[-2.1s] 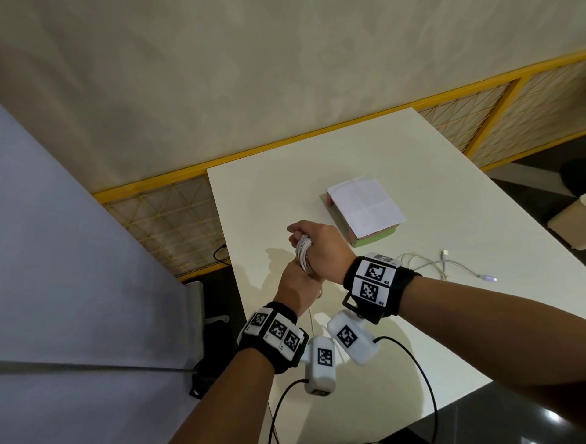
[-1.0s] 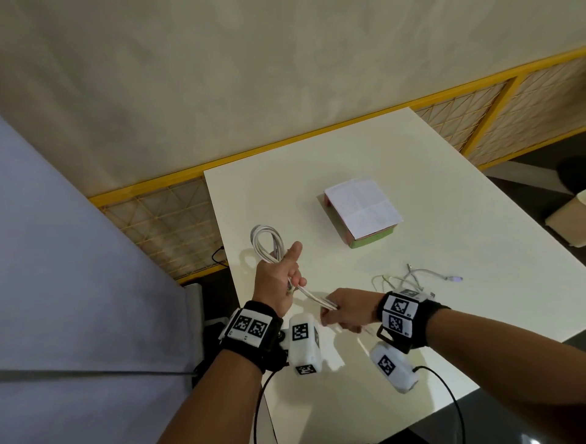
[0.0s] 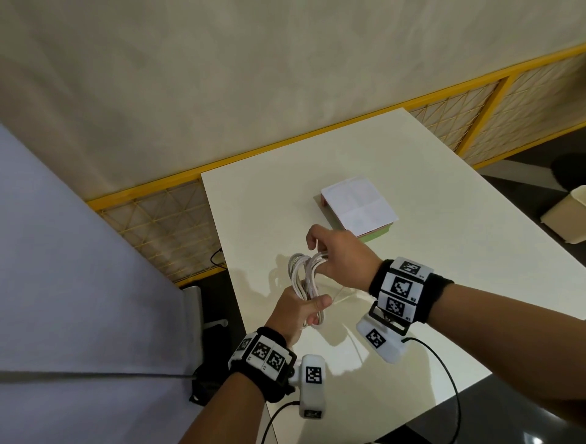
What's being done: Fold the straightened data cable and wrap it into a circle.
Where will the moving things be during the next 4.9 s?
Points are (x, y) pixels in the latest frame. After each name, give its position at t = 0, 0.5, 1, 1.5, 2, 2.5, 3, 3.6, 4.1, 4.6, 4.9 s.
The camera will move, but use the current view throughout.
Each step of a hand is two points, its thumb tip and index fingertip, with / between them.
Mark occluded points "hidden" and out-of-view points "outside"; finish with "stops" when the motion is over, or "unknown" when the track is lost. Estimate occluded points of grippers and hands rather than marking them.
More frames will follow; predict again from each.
white data cable: (307, 282) (311, 284) (308, 275) (307, 259) (305, 251) (285, 242) (270, 240) (288, 275) (306, 279) (313, 286) (312, 281)
left hand: (333, 301)/(318, 297) (327, 303)/(320, 310) (330, 289)/(332, 278) (329, 272)/(321, 266) (326, 268)/(328, 273) (304, 238)/(311, 261) (289, 234)/(292, 252) (314, 282)/(299, 296) (335, 295)/(326, 294) (335, 303)/(337, 309) (335, 296)/(339, 294)
right hand: (318, 263)/(313, 248) (324, 264)/(301, 243) (323, 261)/(297, 250) (322, 249)/(293, 231) (307, 241)/(287, 230) (299, 300)/(292, 265) (297, 295)/(316, 307) (335, 280)/(337, 276) (320, 273)/(301, 241) (327, 270)/(313, 256) (325, 264)/(314, 251)

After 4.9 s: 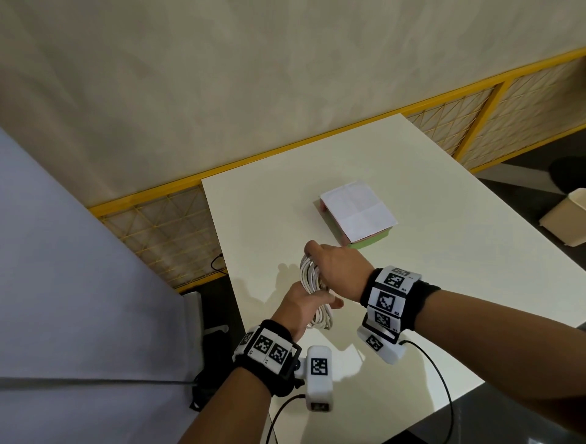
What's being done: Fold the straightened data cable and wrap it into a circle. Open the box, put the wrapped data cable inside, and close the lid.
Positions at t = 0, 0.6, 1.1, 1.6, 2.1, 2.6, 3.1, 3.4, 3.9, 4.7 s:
white data cable: (313, 286) (308, 282) (306, 284) (305, 287) (302, 277) (297, 274) (305, 281) (302, 279) (296, 282) (354, 240)
left hand: (336, 300)/(339, 298) (331, 293)/(332, 299) (327, 283)/(331, 295) (325, 290)/(321, 301) (316, 271)/(325, 281) (309, 267)/(316, 268) (327, 280)/(326, 284) (321, 276)/(327, 276) (318, 280)/(324, 281) (350, 255)/(351, 241)
right hand: (326, 268)/(315, 255) (310, 278)/(295, 250) (330, 269)/(315, 230) (324, 284)/(297, 253) (316, 271)/(313, 281) (316, 264)/(307, 255) (313, 282)/(305, 276) (319, 264)/(307, 265) (317, 265)/(299, 273) (386, 262)/(374, 233)

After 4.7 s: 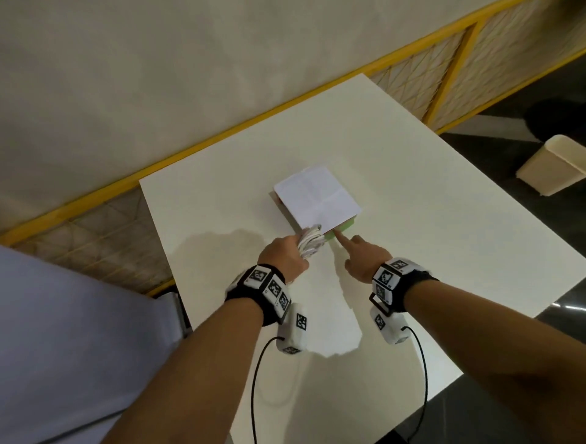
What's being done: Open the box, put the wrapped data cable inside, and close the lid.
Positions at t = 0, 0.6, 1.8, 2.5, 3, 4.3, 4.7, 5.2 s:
white data cable: (310, 241) (318, 241) (317, 246) (318, 249) (318, 249) (350, 261) (349, 249) (342, 241)
green box drawer: (341, 228) (343, 245) (358, 263) (356, 260) (354, 257) (349, 241) stops
left hand: (306, 260)/(309, 241) (318, 257)/(310, 252) (313, 259)/(316, 233) (311, 261)/(316, 230) (310, 261)/(316, 231) (349, 274)/(349, 224) (315, 237)/(300, 214) (325, 249)/(300, 217)
right hand: (350, 259)/(335, 226) (356, 255)/(353, 252) (384, 302)/(384, 288) (379, 286)/(380, 285) (376, 284)/(378, 283) (348, 268)/(358, 262) (363, 259)/(369, 254) (358, 249)/(360, 245)

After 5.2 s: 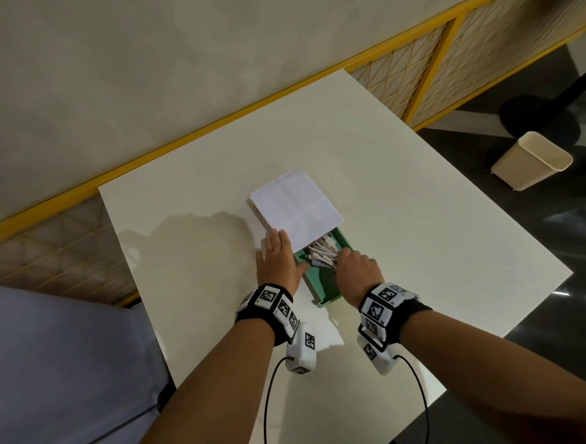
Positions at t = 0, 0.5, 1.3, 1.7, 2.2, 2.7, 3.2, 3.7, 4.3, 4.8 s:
white data cable: (324, 254) (315, 254) (313, 248) (310, 248) (317, 252) (318, 251) (318, 250) (317, 250) (321, 249) hidden
green box drawer: (326, 266) (326, 266) (311, 261) (311, 257) (314, 256) (318, 255) (316, 253) (315, 253) (319, 251) hidden
left hand: (307, 262)/(279, 228) (304, 256)/(279, 230) (298, 250)/(280, 232) (301, 253)/(280, 236) (285, 255)/(279, 232) (285, 260)/(280, 232) (284, 263)/(280, 231) (285, 263)/(281, 231) (298, 254)/(313, 225) (290, 257)/(313, 230)
right hand: (341, 262)/(343, 257) (327, 265)/(339, 244) (319, 255)/(331, 237) (308, 251)/(330, 233) (313, 269)/(333, 228) (321, 289)/(327, 261) (339, 263)/(338, 256) (332, 254)/(335, 256) (354, 235)/(340, 247) (346, 213)/(317, 227)

